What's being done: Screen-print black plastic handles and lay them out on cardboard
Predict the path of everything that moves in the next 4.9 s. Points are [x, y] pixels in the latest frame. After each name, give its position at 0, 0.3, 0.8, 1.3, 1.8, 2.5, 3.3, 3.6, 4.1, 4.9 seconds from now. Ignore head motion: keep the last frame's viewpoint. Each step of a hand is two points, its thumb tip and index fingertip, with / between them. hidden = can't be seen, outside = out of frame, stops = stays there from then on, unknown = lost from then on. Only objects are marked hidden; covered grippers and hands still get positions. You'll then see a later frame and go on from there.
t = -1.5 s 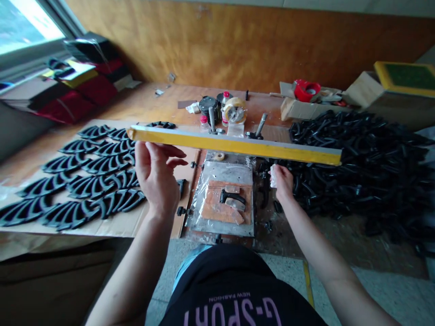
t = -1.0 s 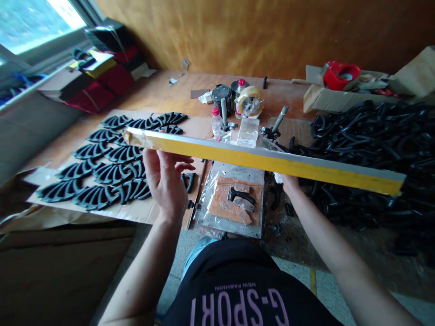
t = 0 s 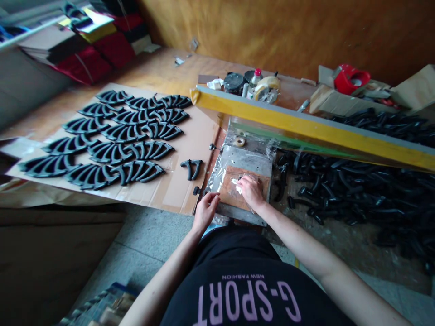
crumpled white wipe: [237, 185] [237, 200] [233, 187] [234, 176] [237, 182] [239, 194] [238, 177] [233, 197] [236, 183] [243, 169]
left hand: [218, 197]/[220, 195] [216, 198]/[218, 196] [216, 197]/[218, 196] [215, 197]/[218, 196] [220, 197]/[222, 196] [235, 195]/[231, 196] [222, 193]/[222, 192] [221, 193]/[222, 192] [231, 198]/[232, 197] [229, 198]/[229, 197]
right hand: [238, 183]/[236, 187] [237, 192]/[235, 195] [235, 186]/[233, 188] [238, 178]/[237, 183] [239, 184]/[236, 186] [234, 198]/[234, 189] [240, 181]/[237, 184] [235, 196]/[234, 199] [240, 184]/[239, 184] [248, 173]/[248, 173]

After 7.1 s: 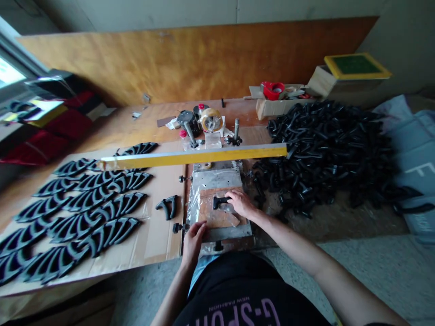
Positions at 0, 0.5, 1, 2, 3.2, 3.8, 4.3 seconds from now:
aluminium printing screen with yellow edge: [205, 156] [205, 156] [205, 156] [216, 203] [219, 203] [215, 154] [215, 154]
small squeegee: [213, 141] hidden hidden [215, 171] [213, 174] hidden hidden
black plastic handle: [223, 201] [260, 200] hidden hidden hidden hidden hidden
black plastic handle: hidden hidden [220, 204] hidden hidden [222, 201] [199, 209]
left hand: [206, 225]/[206, 223] [199, 231]/[200, 228] [154, 182]/[162, 175] [182, 212]/[185, 204] [180, 210]/[183, 203] [179, 190]/[191, 191] [206, 217]/[208, 221]
right hand: [229, 201]/[225, 200] [259, 202]/[265, 197] [222, 205]/[217, 204] [223, 175]/[223, 159] [213, 179]/[210, 167] [227, 202]/[230, 202] [236, 196]/[236, 199]

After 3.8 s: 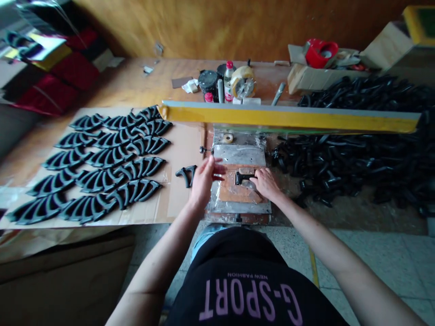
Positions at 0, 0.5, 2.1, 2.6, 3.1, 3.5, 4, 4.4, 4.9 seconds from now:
white tissue: hidden hidden [258, 102] [256, 104] [289, 127] [248, 176] [223, 190] [218, 184] [224, 189]
black plastic handle: [245, 177] [228, 182] hidden hidden hidden [227, 198] stops
left hand: [215, 159]/[224, 162] [237, 191]/[235, 194] unknown
right hand: [250, 179]/[254, 179] [263, 174]/[261, 178] [258, 117]/[255, 116] [258, 108]/[256, 108] [293, 129]/[292, 125] [248, 182]/[250, 178] [224, 196]/[226, 191] [218, 190]/[221, 188] [225, 194]/[225, 191]

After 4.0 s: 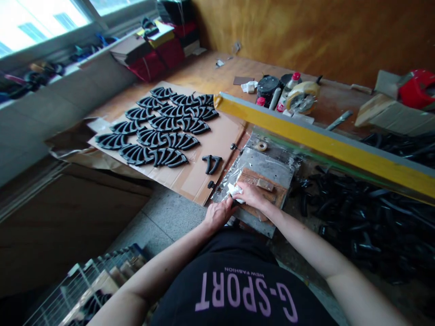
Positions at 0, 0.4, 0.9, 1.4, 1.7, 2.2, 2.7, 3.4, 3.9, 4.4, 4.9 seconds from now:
aluminium printing screen with yellow edge: [316, 149] [316, 149] [316, 149] [316, 149] [316, 149] [316, 149] [316, 149] [316, 149] [316, 149] [297, 168] [259, 190]
small squeegee: [296, 131] [296, 131] [296, 131] [296, 131] [296, 131] [296, 131] [296, 131] [296, 131] [296, 131] [296, 131] [270, 173]
black plastic handle: [236, 203] [236, 200] [236, 202] [233, 199] [235, 202] [235, 201] [232, 202] [297, 213] hidden hidden hidden
black plastic handle: hidden hidden hidden hidden hidden hidden hidden hidden [283, 194] [262, 191] hidden
left hand: [236, 207]/[230, 204] [236, 207]/[230, 205] [236, 207]/[230, 205] [236, 208]/[230, 205] [235, 208]/[230, 205] [235, 208]/[229, 206] [234, 207]/[228, 206] [296, 223]/[289, 218] [273, 193]/[272, 191] [224, 128]/[241, 136] [229, 185]/[230, 175]
right hand: [234, 196]/[237, 193] [231, 189]/[235, 188] [236, 196]/[236, 192] [237, 195]/[238, 190] [231, 193]/[234, 190] [232, 192]/[234, 188] [300, 188]/[299, 186] [366, 198]/[362, 188] [288, 200]/[280, 192] [275, 198]/[270, 193] [268, 177]/[268, 173]

